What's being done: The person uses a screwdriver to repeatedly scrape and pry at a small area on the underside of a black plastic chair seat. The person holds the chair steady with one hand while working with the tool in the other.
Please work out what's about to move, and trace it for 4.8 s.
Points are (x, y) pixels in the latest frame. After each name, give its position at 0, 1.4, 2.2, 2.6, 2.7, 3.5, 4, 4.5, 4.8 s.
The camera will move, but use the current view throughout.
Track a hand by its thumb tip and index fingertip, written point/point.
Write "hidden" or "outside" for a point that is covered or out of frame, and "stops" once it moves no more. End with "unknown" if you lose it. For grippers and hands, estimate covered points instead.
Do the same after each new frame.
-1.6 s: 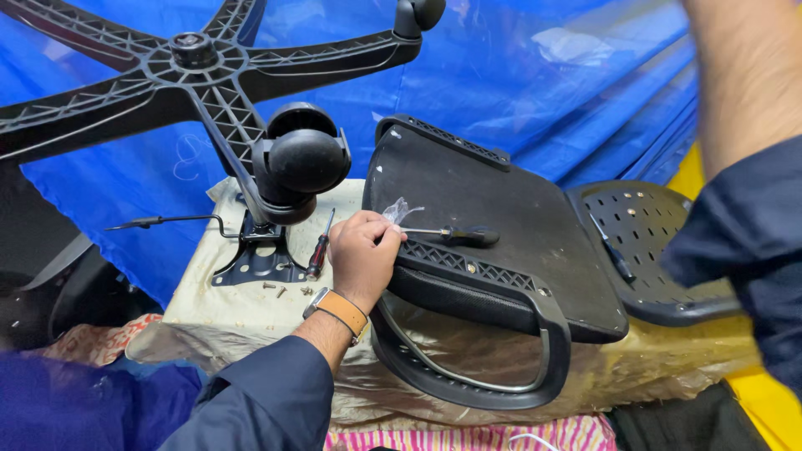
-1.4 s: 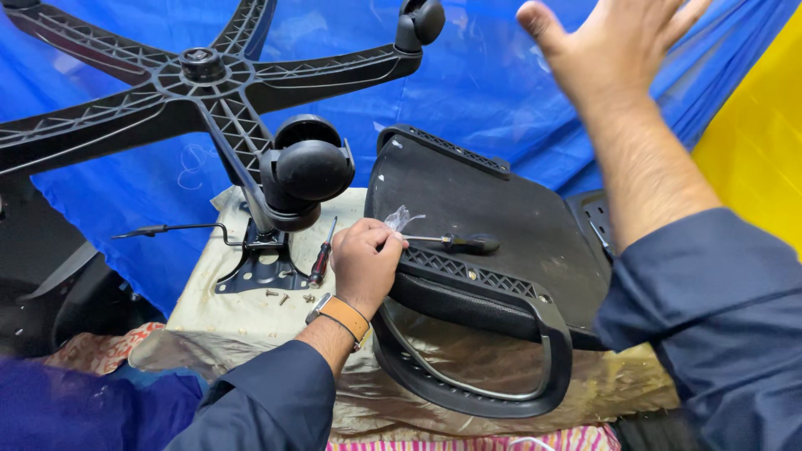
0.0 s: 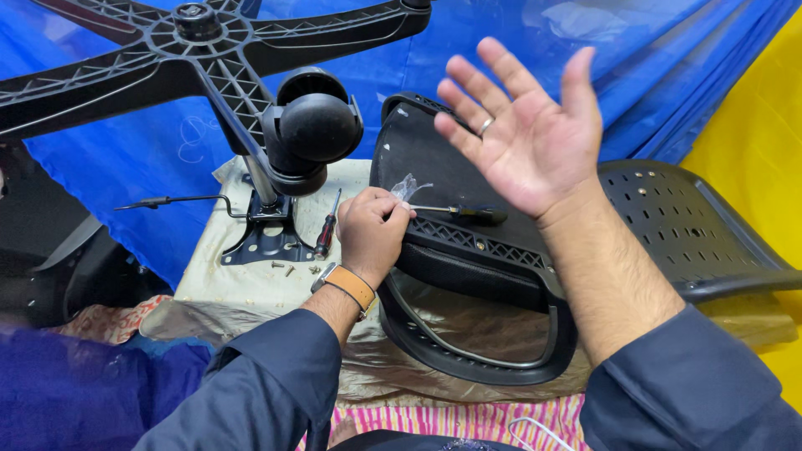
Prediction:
large black-handled screwdriver: (461, 213) (454, 209) (464, 188) (459, 151) (462, 143) (424, 133) (420, 127) (414, 127) (419, 122)
right hand: (580, 60)/(477, 58) (459, 201)/(464, 186) (483, 194)/(483, 167) (494, 86)/(474, 101) (500, 63)/(478, 83) (450, 36)/(421, 61) (444, 30)/(416, 57) (427, 48)/(408, 63) (417, 64)/(406, 41)

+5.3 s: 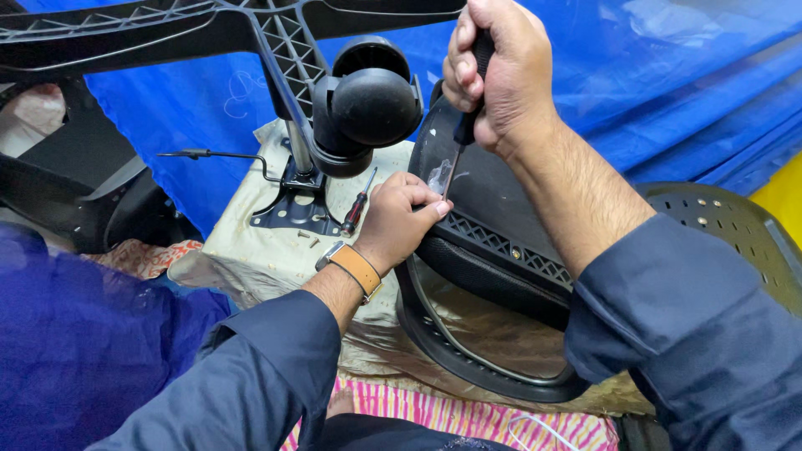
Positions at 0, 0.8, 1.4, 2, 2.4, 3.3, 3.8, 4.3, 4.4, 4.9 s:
large black-handled screwdriver: (467, 119) (481, 113) (485, 113) (482, 119) (479, 114) (485, 121) (489, 119) (497, 130) (493, 133) (481, 128)
right hand: outside/(471, 35) outside/(488, 35) (505, 10)/(492, 17) (501, 0)/(501, 38) (494, 4)/(490, 38) (507, 17)/(516, 47) (513, 21)/(503, 11) (544, 17)/(530, 61) (549, 21)/(525, 59) (501, 27)/(489, 40)

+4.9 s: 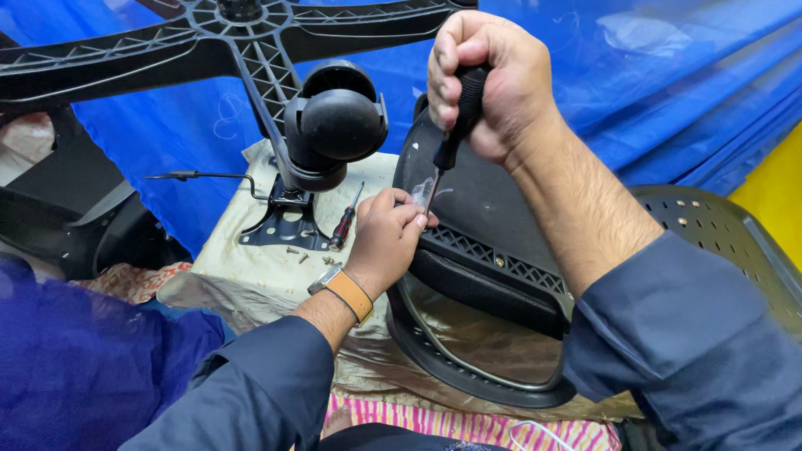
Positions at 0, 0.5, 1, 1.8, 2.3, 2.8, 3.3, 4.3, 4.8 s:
large black-handled screwdriver: (452, 140) (449, 131) (463, 128) (444, 140) (436, 142) (447, 134) (428, 134) (448, 137) (468, 150)
right hand: (465, 46)/(454, 58) (462, 43)/(450, 31) (478, 39)/(471, 40) (451, 39)/(454, 79) (447, 38)/(444, 74) (460, 48)/(448, 57) (422, 34)/(408, 27) (455, 42)/(452, 38) (503, 45)/(490, 65)

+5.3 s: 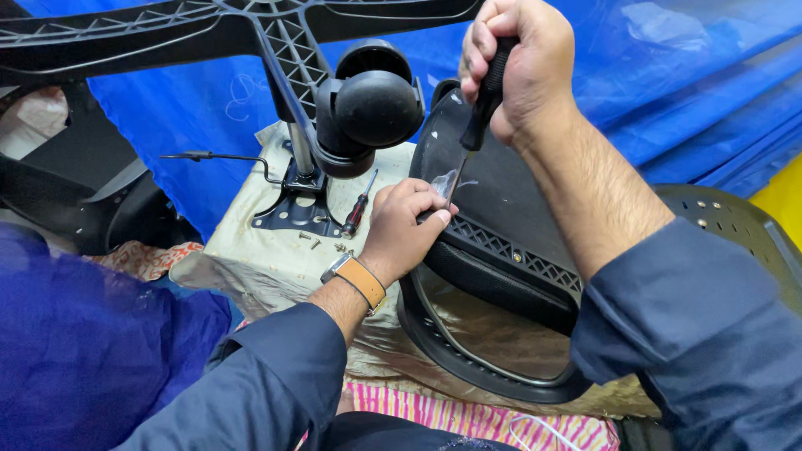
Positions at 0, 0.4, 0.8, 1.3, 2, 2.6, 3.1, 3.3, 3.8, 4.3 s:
large black-handled screwdriver: (477, 123) (481, 126) (482, 124) (472, 122) (477, 131) (473, 129) (470, 121) (466, 124) (459, 126) (491, 136)
right hand: (500, 16)/(491, 46) (511, 25)/(498, 33) (510, 20)/(506, 54) (485, 25)/(468, 25) (501, 5)/(495, 49) (477, 9)/(489, 51) (479, 2)/(487, 33) (471, 3)/(490, 38) (471, 20)/(454, 34) (536, 29)/(518, 43)

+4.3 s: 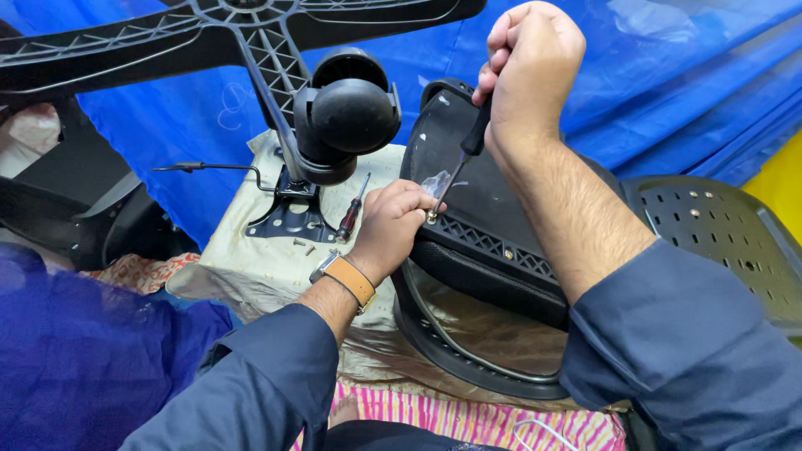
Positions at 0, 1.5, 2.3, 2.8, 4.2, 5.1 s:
large black-handled screwdriver: (477, 132) (442, 113) (453, 122) (469, 123) (463, 119) (480, 124)
right hand: (517, 23)/(500, 38) outside/(442, 34) (455, 16)/(449, 25) (480, 48)/outside (445, 75)/(461, 40) outside/(504, 41)

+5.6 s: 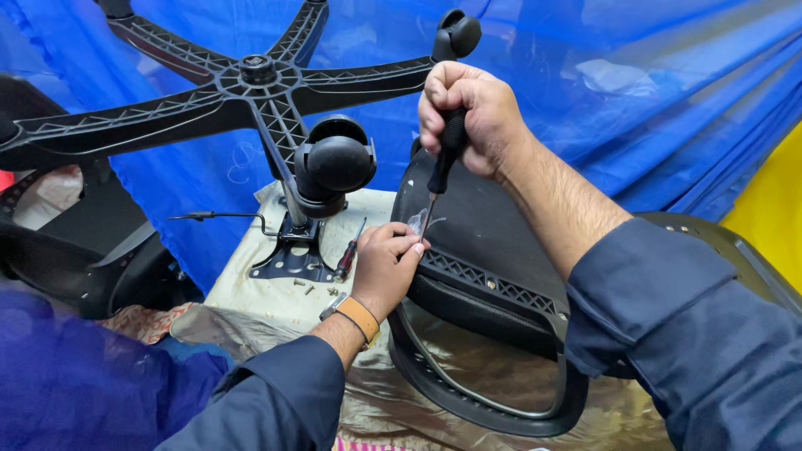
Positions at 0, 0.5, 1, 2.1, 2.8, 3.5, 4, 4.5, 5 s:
large black-handled screwdriver: (442, 168) (436, 172) (434, 174) (443, 174) (434, 177) (437, 184) (442, 188) (468, 193) (448, 181)
left hand: (419, 247)/(424, 247) (420, 246)/(425, 248) (420, 247)/(426, 247) (419, 247)/(426, 249) (420, 250)/(425, 247) (427, 269)/(423, 248) (418, 250)/(425, 250) (422, 255)/(423, 248) (423, 254)/(426, 249)
right hand: (442, 97)/(439, 93) (439, 98)/(421, 94) (433, 101)/(436, 111) (451, 91)/(452, 118) (432, 96)/(428, 112) (440, 110)/(438, 130) (457, 101)/(452, 123) (512, 108)/(505, 128) (467, 96)/(458, 112)

